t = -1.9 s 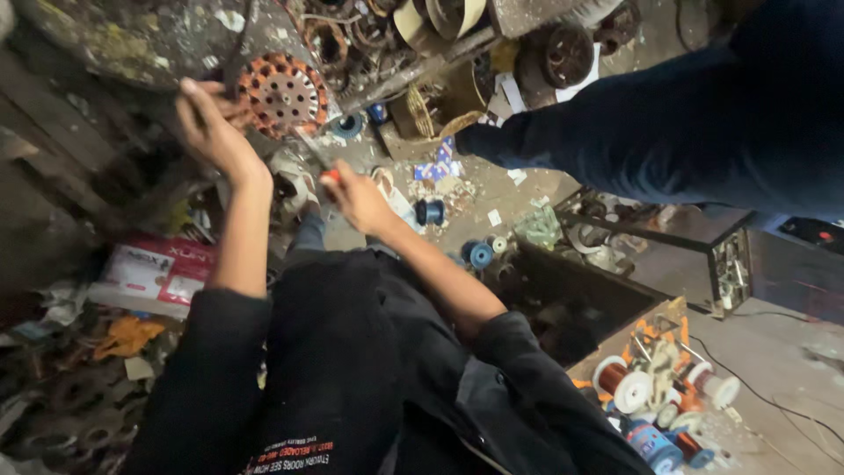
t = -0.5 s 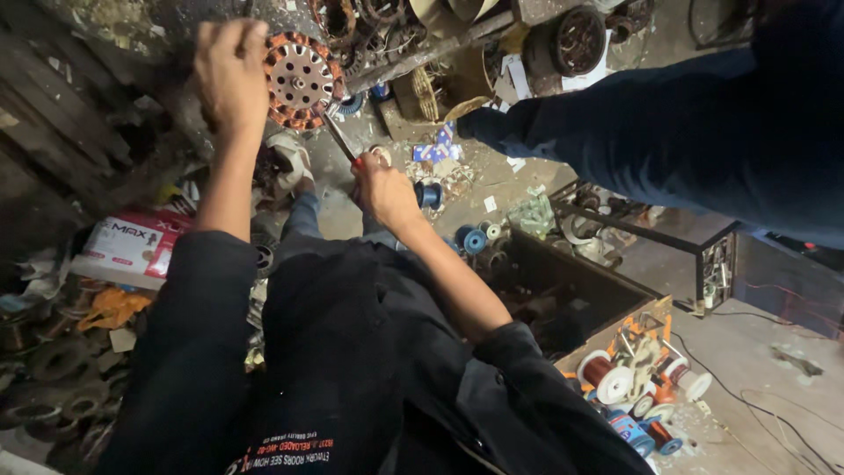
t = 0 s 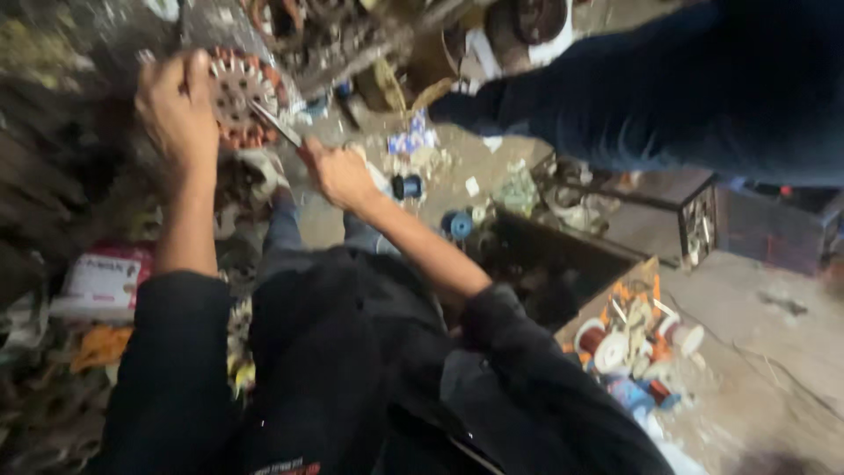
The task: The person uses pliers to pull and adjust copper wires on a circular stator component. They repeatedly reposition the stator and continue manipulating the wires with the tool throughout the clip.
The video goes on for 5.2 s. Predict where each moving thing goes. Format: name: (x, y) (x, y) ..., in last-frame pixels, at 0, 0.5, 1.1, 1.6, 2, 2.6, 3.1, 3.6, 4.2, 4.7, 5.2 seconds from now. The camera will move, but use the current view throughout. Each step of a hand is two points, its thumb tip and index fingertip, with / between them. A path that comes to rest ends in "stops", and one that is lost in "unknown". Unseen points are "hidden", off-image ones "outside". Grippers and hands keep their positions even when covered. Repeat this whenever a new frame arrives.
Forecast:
red-handled long-nose pliers: (290, 136) (260, 180) (290, 150) (252, 188) (303, 169) (256, 180) (303, 161) (272, 167) (276, 148) (234, 187) (286, 170)
bunch of copper wire scraps: hidden (227, 130) (232, 140) (236, 150) (225, 144) (208, 135) (193, 138) (177, 141) (191, 146) (202, 150) hidden
left hand: (203, 66)/(199, 61) (172, 102)/(208, 119) (214, 69)/(193, 49) (203, 114)/(220, 130) (195, 60)/(171, 40) (177, 121)/(196, 120) (210, 63)/(184, 50) (141, 116)/(165, 118) (203, 68)/(185, 56) (154, 121)/(183, 142) (206, 78)/(176, 44)
right hand: (302, 162)/(308, 150) (278, 189)/(276, 170) (289, 170)/(298, 185) (267, 197)/(271, 175) (314, 185)/(322, 179) (269, 197)/(264, 169) (306, 172)/(318, 164) (274, 180)/(279, 167) (291, 165)/(299, 154) (266, 206)/(261, 182) (293, 187)/(308, 184)

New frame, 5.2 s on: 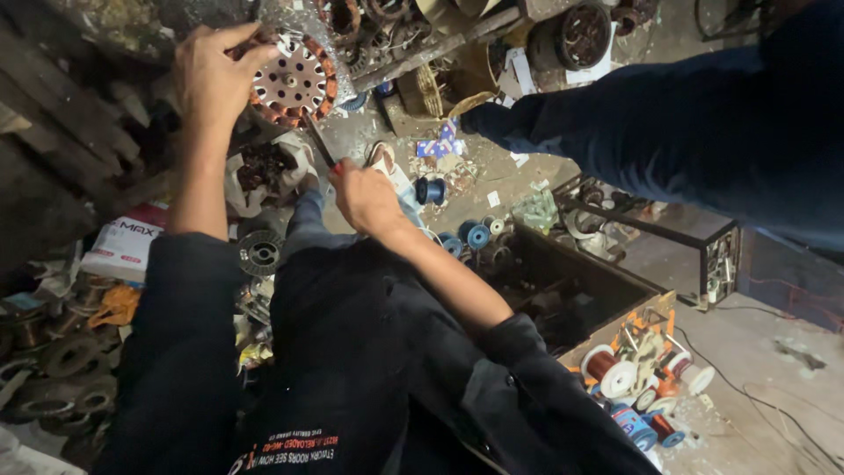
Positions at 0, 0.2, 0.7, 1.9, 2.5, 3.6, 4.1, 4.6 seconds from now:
round slotted metal stator: (291, 80) (284, 84) (271, 80) (302, 71) (311, 66) (318, 89) (310, 82) (302, 76)
red-handled long-nose pliers: (327, 156) (321, 164) (315, 141) (330, 156) (342, 128) (410, 182) (349, 150) (344, 154)
left hand: (269, 59)/(247, 24) (249, 58)/(246, 28) (235, 65)/(224, 38) (272, 35)/(250, 13) (273, 39)/(250, 20) (208, 186)/(206, 189) unknown
right hand: (332, 173)/(346, 172) (331, 196)/(333, 197) (306, 155)/(320, 156) (331, 171)/(340, 170) (325, 146)/(334, 128) (407, 192)/(410, 175) (356, 167)/(362, 156) (326, 145)/(315, 150)

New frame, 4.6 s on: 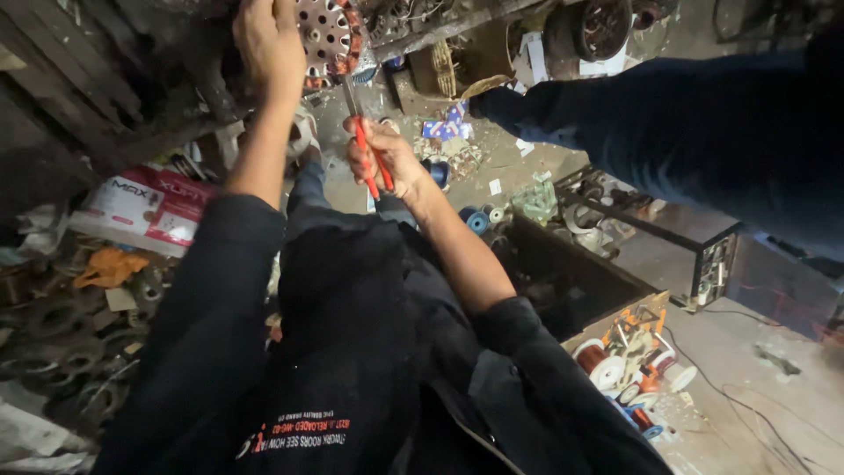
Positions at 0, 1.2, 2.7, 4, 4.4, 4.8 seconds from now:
round slotted metal stator: (318, 38) hidden hidden (290, 30) stops
red-handled long-nose pliers: (359, 125) (337, 132) (322, 127) (337, 109) (298, 152) (347, 120)
right hand: (341, 114)/(328, 119) (338, 132)/(332, 142) (323, 120)/(317, 129) (336, 99)/(331, 107) (317, 167)/(321, 151) (362, 142)/(370, 138)

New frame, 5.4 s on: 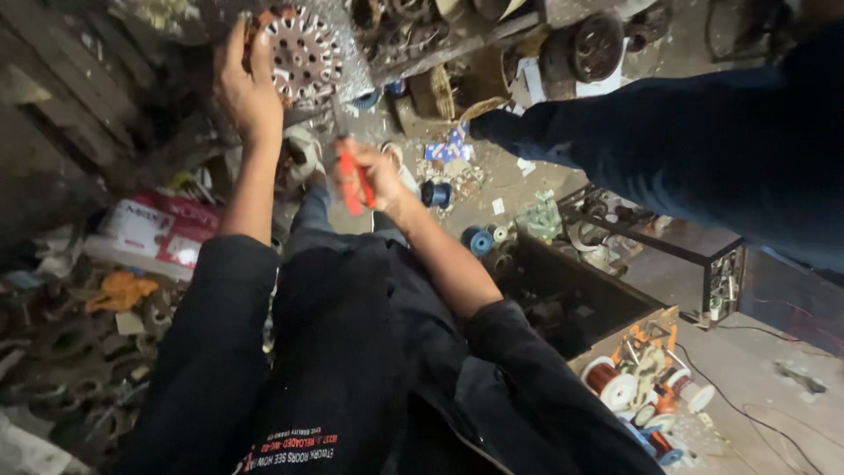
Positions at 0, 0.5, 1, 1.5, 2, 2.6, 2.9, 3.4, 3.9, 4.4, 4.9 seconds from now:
red-handled long-nose pliers: (344, 146) (323, 127) (323, 105) (326, 155) (333, 150) (334, 140) (325, 132) (322, 156) (328, 157) (323, 136) (322, 140)
bunch of copper wire scraps: hidden hidden hidden hidden hidden hidden hidden (281, 111) (262, 94) (244, 77) (238, 110)
left hand: (261, 33)/(243, 13) (237, 31)/(222, 9) (186, 18)/(171, 6) (179, 38)/(191, 55) (268, 26)/outside (261, 40)/(243, 13) (260, 38)/(243, 14) (306, 96)/(296, 84) (255, 12)/outside (255, 46)/(240, 39) (239, 82)/(254, 85)
right hand: (337, 132)/(328, 132) (305, 128)/(303, 128) (304, 118)/(310, 114) (327, 172)/(324, 171) (331, 158)/(338, 159) (322, 137)/(318, 152) (318, 138)/(310, 142) (323, 166)/(326, 171) (325, 170)/(332, 170) (314, 146)/(313, 135) (319, 160)/(332, 161)

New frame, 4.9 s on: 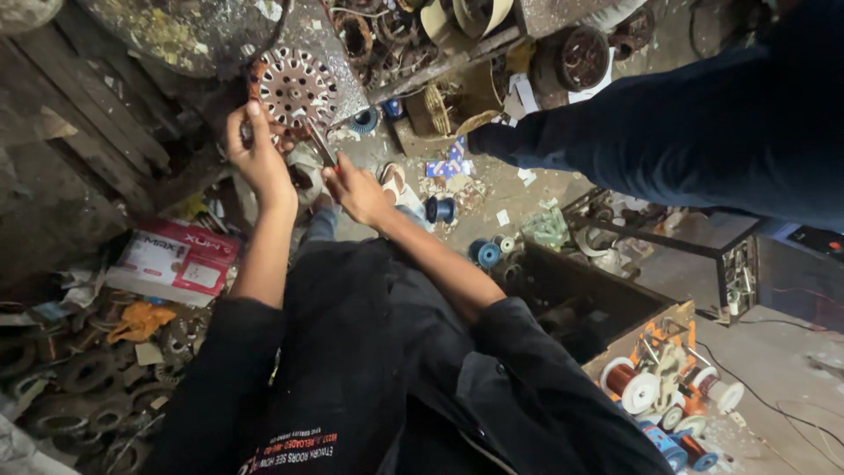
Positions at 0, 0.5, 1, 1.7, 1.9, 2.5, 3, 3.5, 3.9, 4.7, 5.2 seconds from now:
red-handled long-nose pliers: (326, 156) (329, 188) (329, 177) (344, 146) (327, 160) (340, 169) (337, 153) (308, 179) (333, 177) (324, 162) (341, 173)
bunch of copper wire scraps: (247, 132) (198, 116) (254, 66) (222, 127) (255, 139) (219, 88) (244, 96) (263, 141) (213, 86) (230, 149) (221, 100)
left hand: (247, 106)/(260, 109) (229, 85)/(227, 99) (286, 69)/(266, 47) (236, 95)/(232, 87) (277, 126)/(272, 117) (245, 72)/(222, 64) (259, 78)/(240, 67) (284, 127)/(279, 123) (239, 72)/(228, 58) (247, 126)/(253, 128) (247, 83)/(231, 78)
right hand: (324, 174)/(336, 175) (328, 199)/(334, 197) (330, 187)/(338, 190) (335, 160)/(345, 145) (327, 178)/(336, 163) (347, 185)/(355, 184) (321, 154)/(318, 162) (312, 195)/(315, 192) (340, 194)/(348, 196) (321, 174)/(330, 168) (345, 186)/(353, 187)

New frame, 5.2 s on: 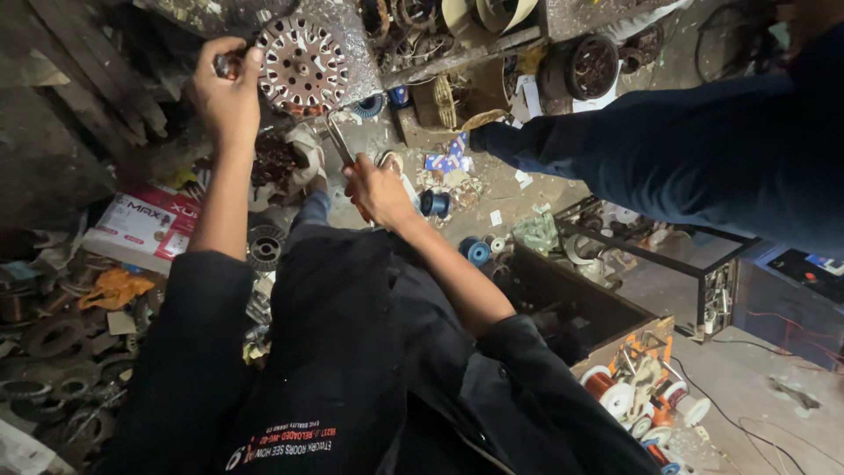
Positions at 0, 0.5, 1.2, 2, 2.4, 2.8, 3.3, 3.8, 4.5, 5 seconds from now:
round slotted metal stator: (301, 66) (303, 69) (303, 64) (304, 57) (302, 70) (302, 70) (302, 70) (302, 70) (352, 53) (505, 32)
red-handled long-nose pliers: (346, 157) (342, 156) (308, 160) (330, 158) (332, 148) (337, 195) (420, 188) (429, 170) (405, 101) (426, 99)
bunch of copper wire scraps: (228, 66) (243, 64) (274, 127) (246, 73) (227, 84) (238, 177) hidden hidden hidden hidden
left hand: (257, 51)/(241, 44) (272, 53)/(255, 36) (310, 122)/(301, 103) (265, 57)/(253, 43) (243, 57)/(237, 56) (209, 151)/(226, 155) (236, 168)/(251, 175) (269, 110)/(255, 96) (332, 94)/(251, 3) (263, 102)/outside
right hand: (348, 171)/(357, 173) (343, 164)/(352, 168) (313, 170)/(316, 165) (318, 146)/(315, 157) (324, 160)/(336, 151) (355, 211)/(350, 197) (420, 205)/(424, 198) (429, 188)/(431, 190) (390, 97)/(389, 104) (423, 106)/(416, 105)

